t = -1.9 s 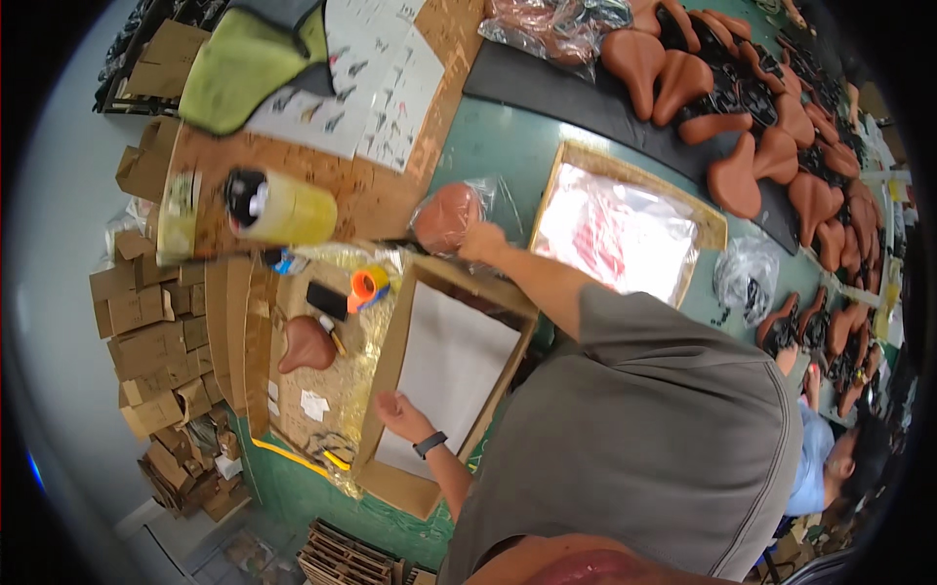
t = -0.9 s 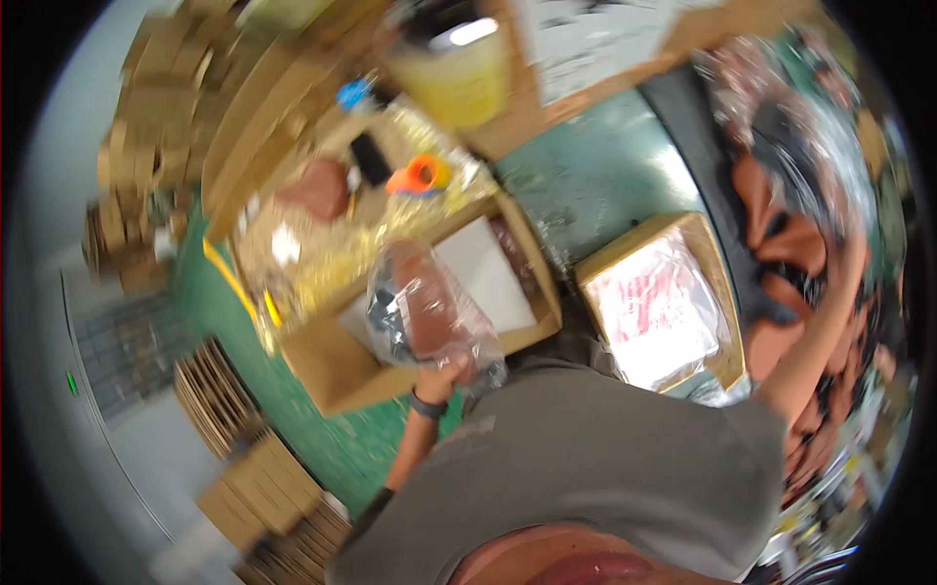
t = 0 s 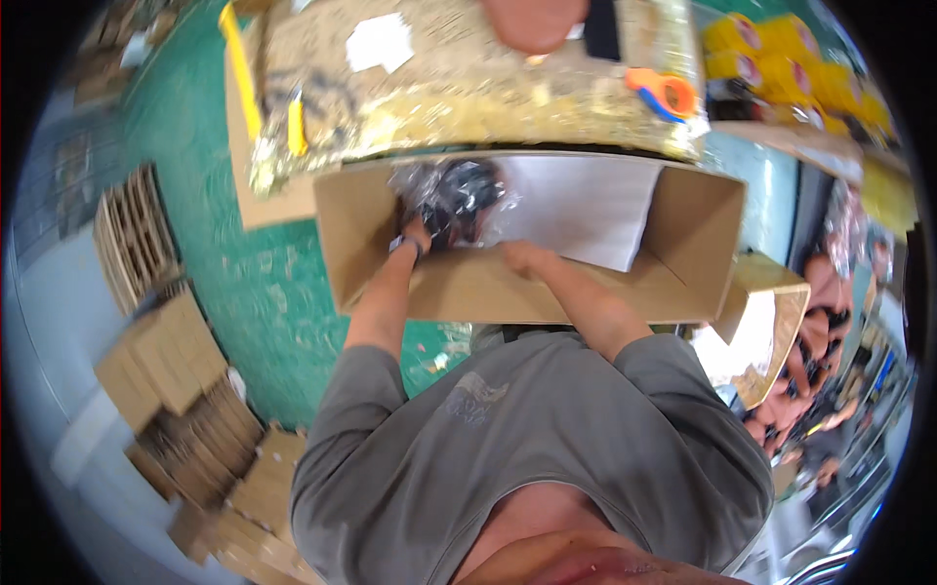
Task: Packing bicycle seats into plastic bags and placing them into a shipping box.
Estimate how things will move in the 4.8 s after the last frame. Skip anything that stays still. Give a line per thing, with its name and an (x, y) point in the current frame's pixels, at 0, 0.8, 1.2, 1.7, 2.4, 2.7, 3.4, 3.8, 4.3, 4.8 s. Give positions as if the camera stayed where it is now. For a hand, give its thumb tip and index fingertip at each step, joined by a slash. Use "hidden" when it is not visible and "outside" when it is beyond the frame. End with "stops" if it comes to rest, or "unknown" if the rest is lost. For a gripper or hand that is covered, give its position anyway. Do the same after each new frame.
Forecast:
bagged brown bicycle seat: (840, 234) (846, 244) (799, 214) (795, 204) (578, 245) (528, 221) stops
bagged brown bicycle seat: (887, 245) (887, 245) (873, 224) (851, 219) (697, 273) (580, 207) (559, 205) stops
bagged brown bicycle seat: hidden (857, 241) (857, 241) (857, 241) (857, 241) (857, 241) (857, 241) (848, 238) (854, 252) (628, 235)
left hand: (427, 226)/(420, 208) (721, 270)/(731, 243) (767, 240)/(797, 212) (770, 222)/(759, 213) (533, 241)/(545, 227) (520, 228)/(518, 218) (686, 279)/(664, 242) (693, 270)/(680, 247) (708, 279)/(682, 244) (602, 310)/(583, 289)
right hand: (508, 269)/(499, 249) (838, 225)/(849, 225) (848, 206)/(847, 209) (819, 214)/(836, 233) (710, 318)/(702, 294) (585, 248)/(582, 243) (844, 249)/(845, 225) (843, 219)/(856, 219) (853, 273)/(860, 269) (661, 239)/(656, 217)

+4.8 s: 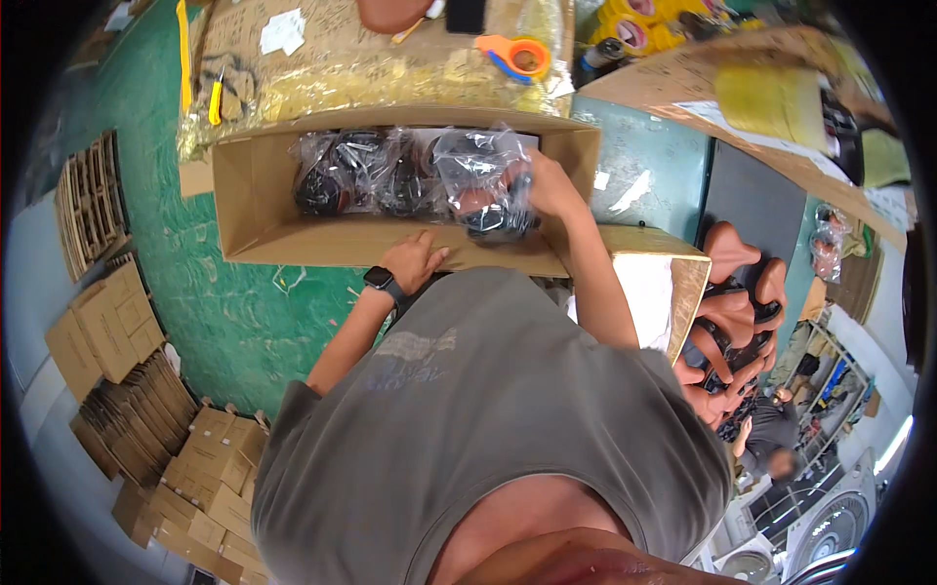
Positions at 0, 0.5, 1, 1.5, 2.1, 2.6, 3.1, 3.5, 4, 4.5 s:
bagged brown bicycle seat: (486, 183) (494, 168) (511, 183) stops
brown bicycle seat: (671, 381) (671, 381) (671, 381) (675, 369) (645, 367) (556, 400) (553, 393) (630, 379) (643, 384) (681, 298)
clear plastic bag: hidden hidden hidden hidden hidden hidden (582, 275) (587, 313) (620, 302) (693, 257)
left hand: (445, 251)/(433, 231) (401, 257)/(403, 229) (525, 301)/(541, 288) (562, 381)/(575, 367) (594, 338)/(596, 327) (604, 322)/(601, 319) (622, 339)/(615, 339) (617, 381)/(615, 382) (684, 381)/(679, 380) (767, 329)/(769, 329)
right hand: (519, 187)/(517, 165) (510, 201)/(516, 181) (564, 381)/(575, 383) (657, 374)/(672, 384) (673, 375)/(676, 384) (550, 416)/(556, 423) (538, 404)/(536, 395) (605, 414)/(614, 395) (614, 424)/(646, 427) (663, 390)/(656, 386)

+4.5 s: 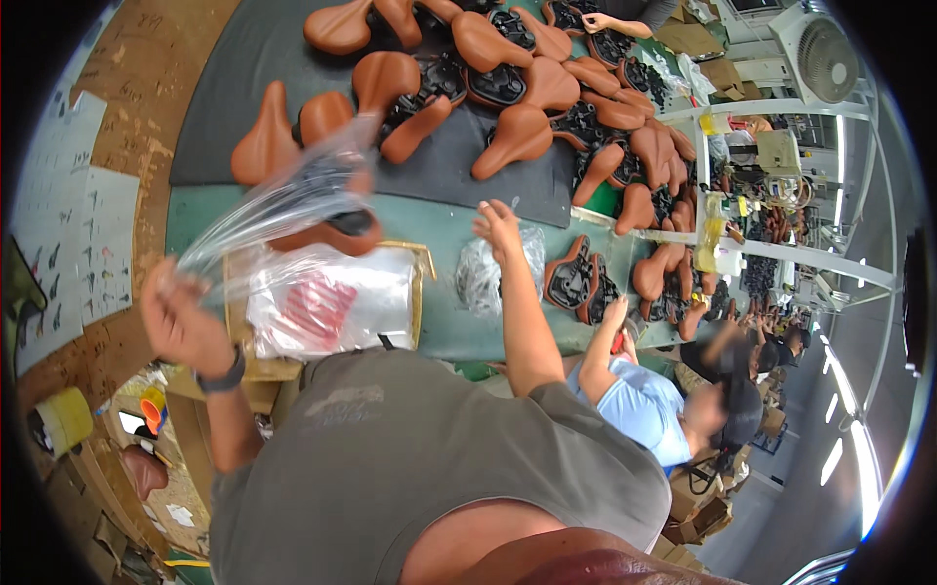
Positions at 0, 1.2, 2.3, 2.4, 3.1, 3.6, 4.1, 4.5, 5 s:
brown bicycle seat: (322, 219) (200, 183) stops
brown bicycle seat: (515, 139) (467, 359) (421, 310) (409, 311) (331, 253) (161, 251) (206, 306) stops
brown bicycle seat: (417, 127) (417, 127) (417, 127) (417, 127) (417, 127) (417, 136) (504, 308) (467, 321) (409, 292)
clear plastic bag: (286, 197) (195, 189) stops
clear plastic bag: hidden (330, 287) (362, 315) (357, 318) (297, 291) (156, 279) (204, 314) stops
clear plastic bag: hidden hidden hidden hidden hidden hidden (331, 285) (338, 313) (331, 318)
left hand: (174, 282)/(178, 266) (380, 293)/(368, 285) (390, 336)/(389, 333) (392, 344)/(389, 341) (326, 374)/(333, 361) (262, 306)/(258, 293) (371, 258)/(365, 259) (377, 339)/(386, 333) (248, 371)/(249, 355)
right hand: (478, 201)/(484, 199) (472, 382)/(453, 381) (429, 375)/(431, 349) (418, 372)/(418, 348) (362, 351)/(373, 281) (424, 114)/(446, 101) (505, 361)/(509, 338) (442, 381)/(442, 354) (418, 358)/(396, 328)

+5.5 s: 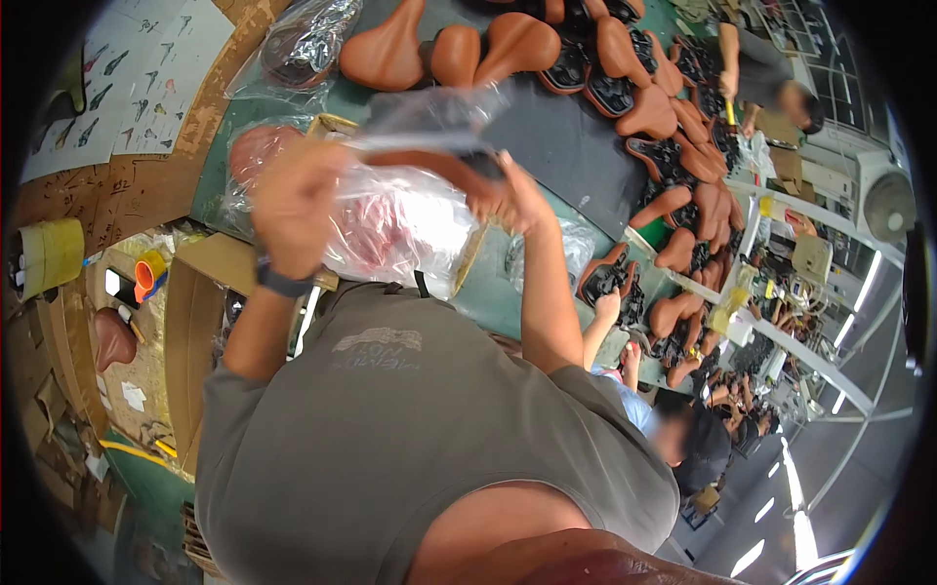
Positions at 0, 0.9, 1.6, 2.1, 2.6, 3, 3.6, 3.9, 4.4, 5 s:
brown bicycle seat: (427, 146) (249, 137) stops
brown bicycle seat: (455, 56) (574, 265) (462, 226) (493, 281) (555, 324) (501, 282) (359, 94) (230, 100) (213, 130) (213, 130)
brown bicycle seat: (384, 51) (384, 51) (384, 51) (384, 51) (384, 51) (384, 51) (384, 51) (392, 49) (571, 195) (523, 347)
clear plastic bag: (417, 124) (224, 120) stops
clear plastic bag: hidden (397, 208) (385, 256) (421, 274) (439, 291) (401, 305) (312, 112) (221, 118) (200, 154) (200, 154)
clear plastic bag: hidden hidden hidden hidden hidden hidden hidden hidden (385, 208) (383, 184)
left hand: (341, 163)/(345, 149) (446, 209)/(443, 206) (410, 255)/(427, 253) (467, 290)/(471, 287) (435, 309)/(433, 310) (359, 325)/(372, 316) (210, 158)/(219, 155) (215, 186)/(207, 177) (410, 227)/(408, 224) (435, 203)/(437, 200)
right hand: (500, 161)/(464, 165) (533, 317)/(538, 293) (449, 292)/(451, 265) (484, 363)/(482, 333) (534, 389)/(534, 363) (505, 369)/(493, 339) (427, 140)/(448, 108) (394, 88)/(388, 40) (606, 239)/(633, 195) (567, 378)/(551, 357)

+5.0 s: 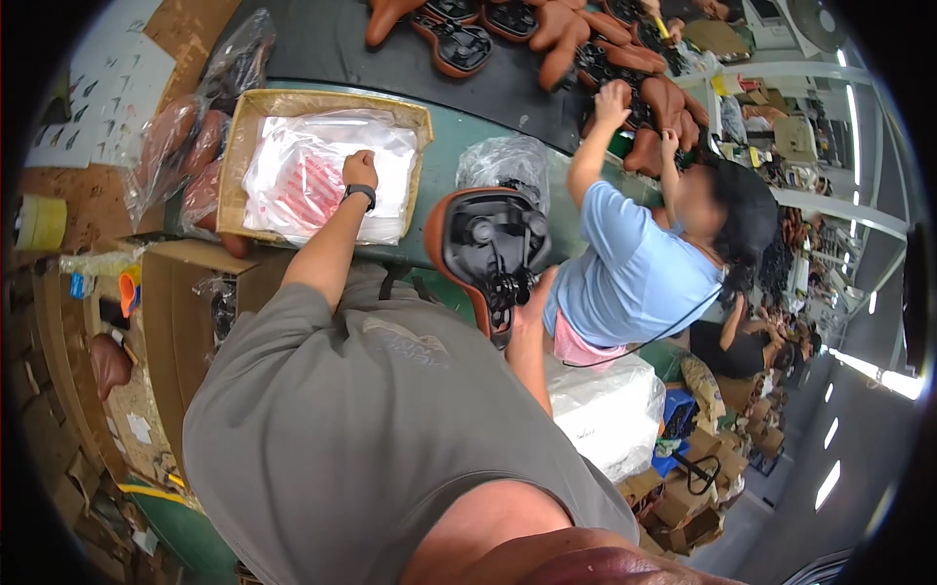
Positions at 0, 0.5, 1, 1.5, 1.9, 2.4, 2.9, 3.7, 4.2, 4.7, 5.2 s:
brown bicycle seat: (488, 252) (408, 163) (409, 137) (354, 76) (195, 71) (231, 27) stops
brown bicycle seat: (455, 44) (455, 44) (455, 44) (455, 44) (459, 46) (480, 195) (444, 243) (392, 140) (364, 87) (312, 37) (225, 58)
brown bicycle seat: (389, 15) (389, 15) (389, 15) (389, 15) (389, 15) (389, 15) (389, 15) (389, 15) (389, 15) (389, 15) (412, 5)
clear plastic bag: (334, 173) (347, 195) (331, 172) (344, 68) (186, 90) (234, 20) stops
clear plastic bag: hidden hidden hidden hidden hidden (336, 172) (339, 167) (338, 180) (283, 150) (307, 22) (227, 59)
left hand: (369, 154)/(372, 152) (359, 213)/(365, 209) (287, 135)/(301, 136) (272, 12)/outside (221, 50)/(197, 39) (398, 183)/(388, 177) (376, 160)/(380, 171) (320, 175)/(315, 173) (212, 161)/(219, 134) (281, 26)/(288, 13) (267, 95)/(261, 78)
right hand: (545, 264)/(516, 245) (414, 212)/(393, 204) (389, 203)/(391, 158) (410, 37)/(380, 58) (463, 17)/(457, 31) (508, 206)/(494, 200) (446, 269)/(466, 271) (389, 183)/(371, 168) (354, 145)/(351, 126) (365, 57)/(347, 71) (386, 24)/(428, 30)

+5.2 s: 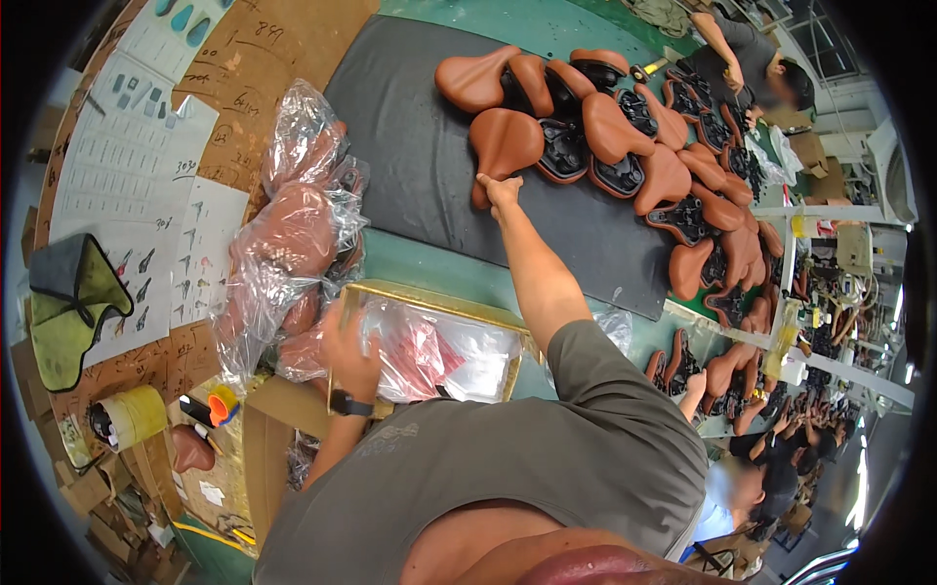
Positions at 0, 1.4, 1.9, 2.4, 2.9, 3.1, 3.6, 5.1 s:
brown bicycle seat: (504, 146) (446, 398) (499, 448) (446, 445) (482, 451) (448, 436) (432, 431) hidden
clear plastic bag: hidden (413, 428) (420, 445) (427, 458) (403, 435) (429, 452) (373, 419) hidden
left hand: (372, 330)/(360, 309) (407, 429)/(414, 423) (425, 463)/(429, 449) (448, 462)/(453, 456) (397, 433)/(403, 422) (438, 449)/(447, 442) (369, 417)/(381, 423) (584, 152)/(563, 121)
right hand: (478, 175)/(521, 178) (461, 425)/(447, 405) (496, 480)/(489, 446) (465, 472)/(456, 445) (498, 483)/(472, 449) (468, 471)/(454, 444) (467, 455)/(482, 400) (645, 217)/(655, 222)

